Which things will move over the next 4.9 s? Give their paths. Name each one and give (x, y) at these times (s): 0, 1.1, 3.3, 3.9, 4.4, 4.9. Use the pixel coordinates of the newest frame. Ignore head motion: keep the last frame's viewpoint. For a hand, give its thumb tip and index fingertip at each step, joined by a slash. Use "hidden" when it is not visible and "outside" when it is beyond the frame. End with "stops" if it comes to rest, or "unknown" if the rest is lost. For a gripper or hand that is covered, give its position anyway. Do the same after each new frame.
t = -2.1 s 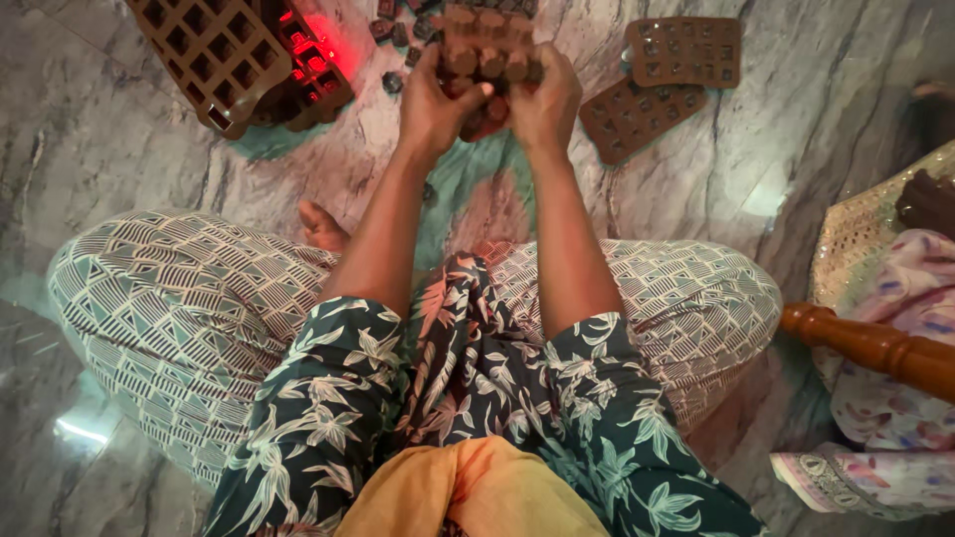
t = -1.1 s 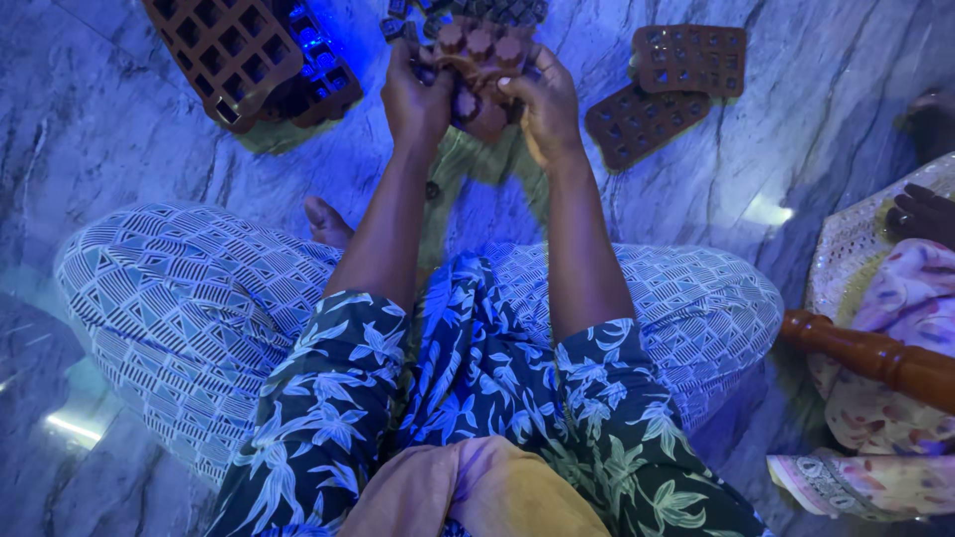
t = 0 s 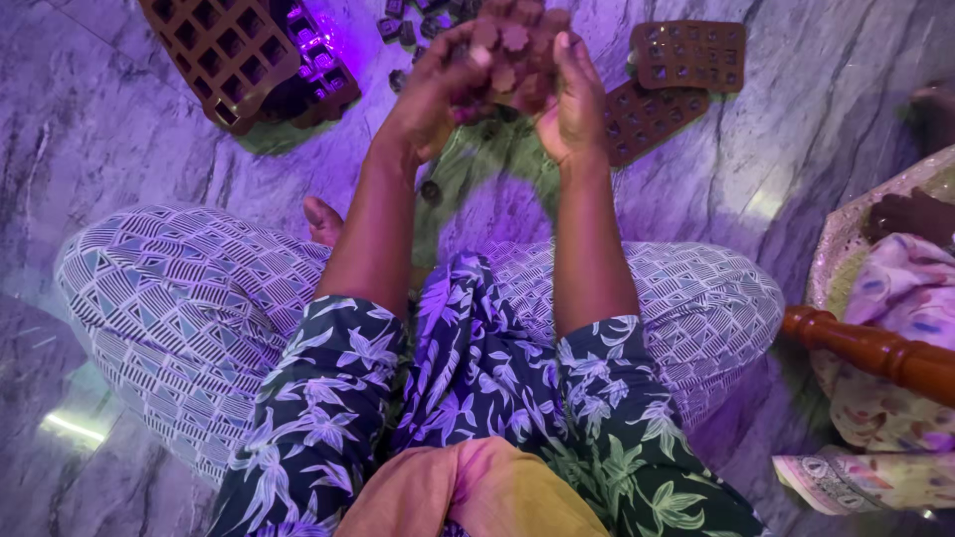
brown silicone mold with flower-shaped cavities: (510, 54) (515, 56) hidden (203, 21) (186, 27) (207, 16)
brown silicone mold with square cavities: (649, 119) (649, 119) (649, 119) (649, 119) (660, 115) (660, 89)
left hand: (478, 64)/(476, 39) (477, 78)/(482, 60) outside (273, 21)/outside outside (459, 117)/(458, 85)
right hand: (566, 36)/(550, 23) (522, 67)/(533, 48) (423, 201)/(407, 190) (547, 66)/(555, 51) (624, 83)/(662, 76) (699, 62)/(728, 40)

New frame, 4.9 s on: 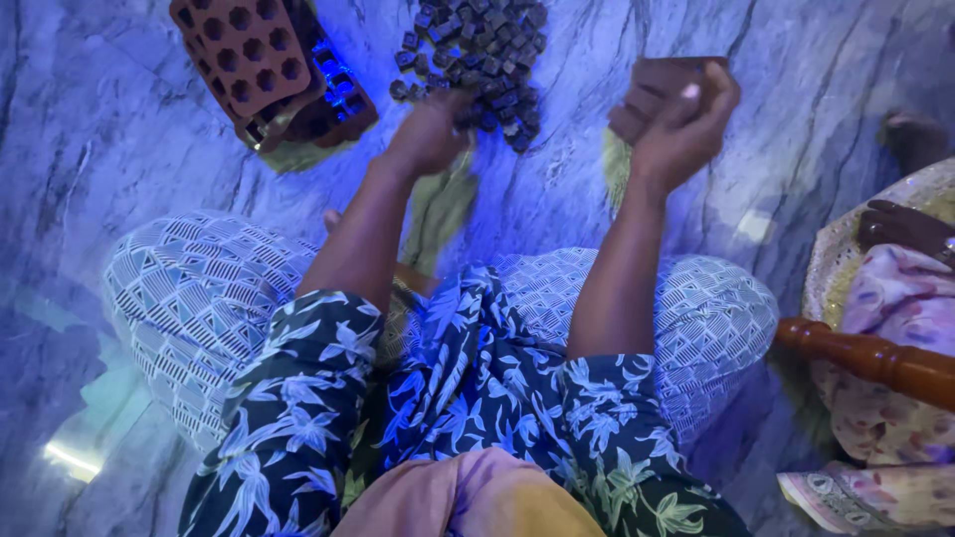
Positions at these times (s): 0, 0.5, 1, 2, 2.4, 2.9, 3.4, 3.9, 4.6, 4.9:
brown silicone mold with square cavities: (657, 110) (495, 178) (488, 126) (483, 127) (482, 126) (488, 126) (487, 119) (484, 125) (486, 107) (488, 112)
left hand: (471, 139)/(470, 110) (525, 129)/(528, 99) (481, 99)/(480, 79) (459, 100)/(446, 83) (465, 95)/(464, 76) (484, 117)/(471, 72) (472, 114)/(466, 84) (465, 103)/(447, 84) (464, 74)/(459, 76) (472, 77)/(469, 78)
right hand: (691, 89)/(716, 69) (530, 102)/(537, 79) (517, 106)/(530, 91) (507, 102)/(520, 99) (489, 102)/(514, 81) (515, 95)/(530, 90) (496, 119)/(509, 84) (502, 105)/(516, 90) (511, 105)/(513, 81) (515, 107)/(519, 88)

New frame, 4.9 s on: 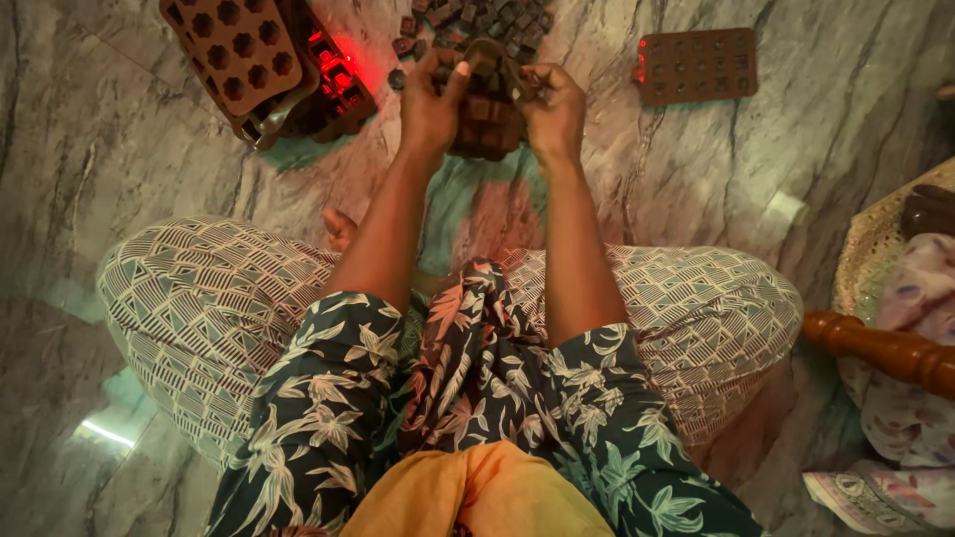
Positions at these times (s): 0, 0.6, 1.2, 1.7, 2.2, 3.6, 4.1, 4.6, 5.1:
left hand: (468, 64)/(466, 64) (466, 87)/(458, 77) (480, 63)/(490, 63) (466, 56)/(494, 62) (470, 58)/(499, 69) (481, 92)/(459, 46) (488, 113)/(473, 59) (469, 97)/(434, 30) (481, 80)/(487, 73)
right hand: (516, 93)/(520, 73) (521, 88)/(535, 75) (532, 60)/(517, 60) (543, 58)/(517, 58) (545, 65)/(520, 65) (510, 92)/(524, 56) (514, 102)/(524, 92) (506, 99)/(516, 87) (529, 82)/(538, 71)

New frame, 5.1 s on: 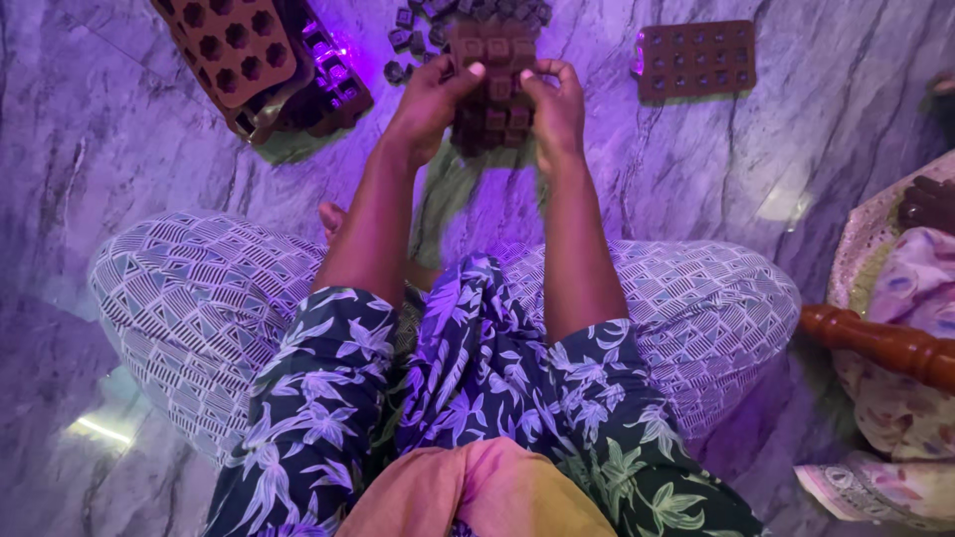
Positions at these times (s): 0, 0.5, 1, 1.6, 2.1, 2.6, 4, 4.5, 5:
brown silicone mold with square cavities: (491, 84) (496, 81) (489, 83) (501, 78) (481, 71) (475, 68) (503, 68) (504, 63) (488, 63)
left hand: (476, 71)/(483, 65) (470, 74)/(478, 60) (464, 64)/(466, 68) (481, 70)/(484, 66) (475, 77)/(463, 47) (463, 84)/(441, 52) (465, 63)/(473, 60) (483, 99)/(483, 66) (457, 83)/(448, 67)
right hand: (525, 74)/(534, 62) (540, 57)/(547, 45) (512, 70)/(548, 28) (531, 60)/(552, 31) (507, 89)/(516, 70) (502, 92)/(512, 84) (508, 69)/(523, 44) (504, 95)/(520, 55) (487, 95)/(507, 64)

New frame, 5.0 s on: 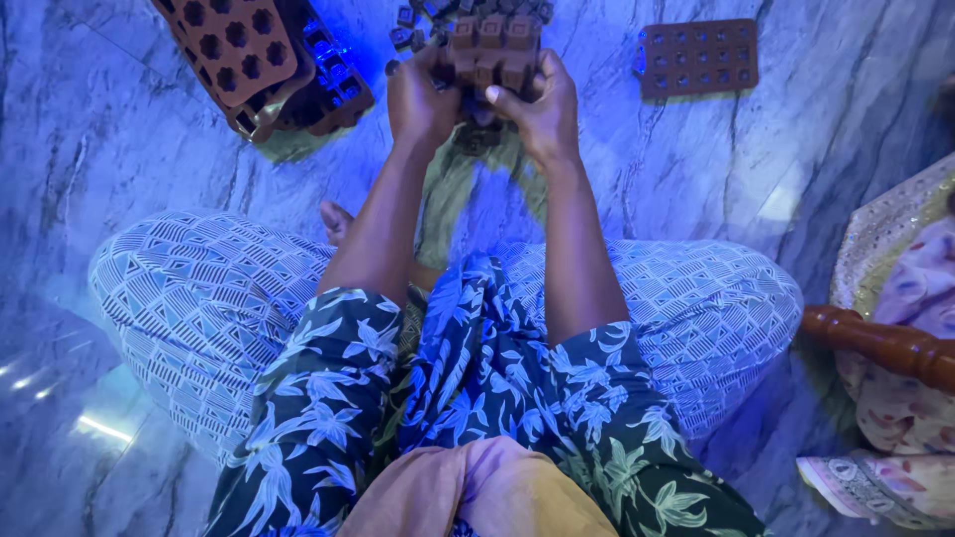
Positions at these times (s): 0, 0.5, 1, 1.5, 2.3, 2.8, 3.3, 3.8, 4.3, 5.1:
brown silicone mold with square cavities: (492, 63) (496, 64) (500, 68) (389, 62) (212, 52) (233, 43) stops
brown silicone mold with square cavities: (698, 58) (698, 58) (698, 58) (698, 58) (698, 58) (698, 58) (698, 58) (703, 62) (672, 43) (480, 90)
pile of dark chocolate pieces: (440, 18) (440, 18) (440, 18) (440, 18) (440, 18) (452, 28) outside (472, 1) stops
small square chocolate: hidden (441, 254) (441, 254) (441, 254) (442, 182) hidden hidden hidden hidden hidden
left hand: (461, 83)/(453, 66) (473, 82)/(458, 62) (457, 41)/(472, 61) outside (314, 28)/outside (370, 20)/outside (396, 29)/outside (419, 42)/(405, 17) (456, 73)/(441, 46) (481, 83)/(476, 44)
right hand: (492, 95)/(512, 64) (509, 102)/(521, 73) (539, 54)/(518, 49) (442, 226)/(442, 211) (441, 204)/(444, 191) (435, 130)/(506, 64) (436, 68)/outside (627, 86)/(659, 70) (714, 18)/(720, 18) (512, 76)/(521, 62)

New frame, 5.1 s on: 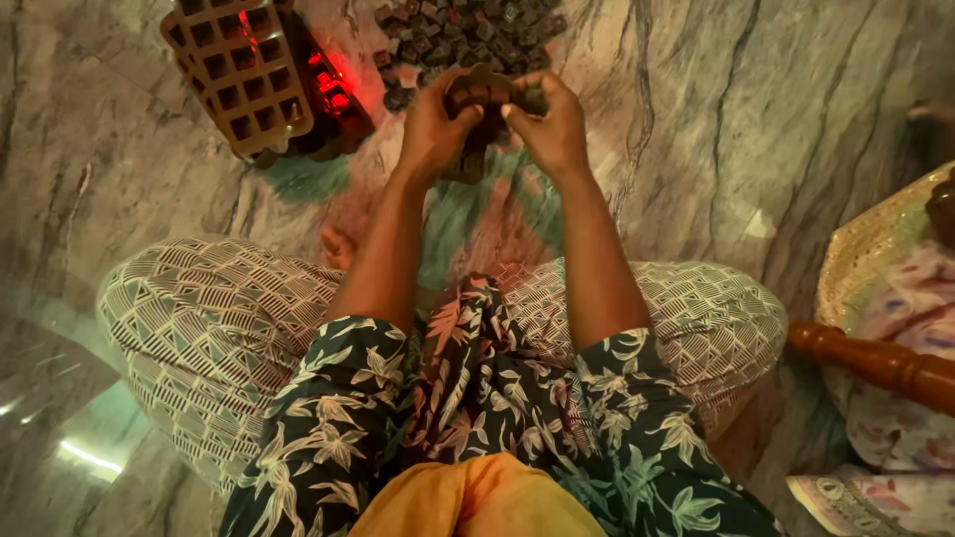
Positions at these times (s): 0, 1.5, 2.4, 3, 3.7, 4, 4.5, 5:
brown silicone mold with square cavities: (477, 119) (484, 116) (483, 110) (481, 128) (484, 112) (500, 117) (490, 115) (489, 110)
left hand: (478, 111)/(473, 75) (467, 101)/(460, 75) (459, 100)/(457, 77) (459, 95)/(443, 92) (464, 94)/(459, 90) (486, 101)/(480, 96) (460, 79)/(475, 88) (451, 70)/(476, 72)
right hand: (507, 105)/(516, 92) (519, 94)/(520, 79) (515, 84)/(516, 71) (494, 115)/(510, 87) (506, 119)/(510, 75) (521, 114)/(527, 81) (526, 81)/(516, 75) (525, 74)/(507, 75)

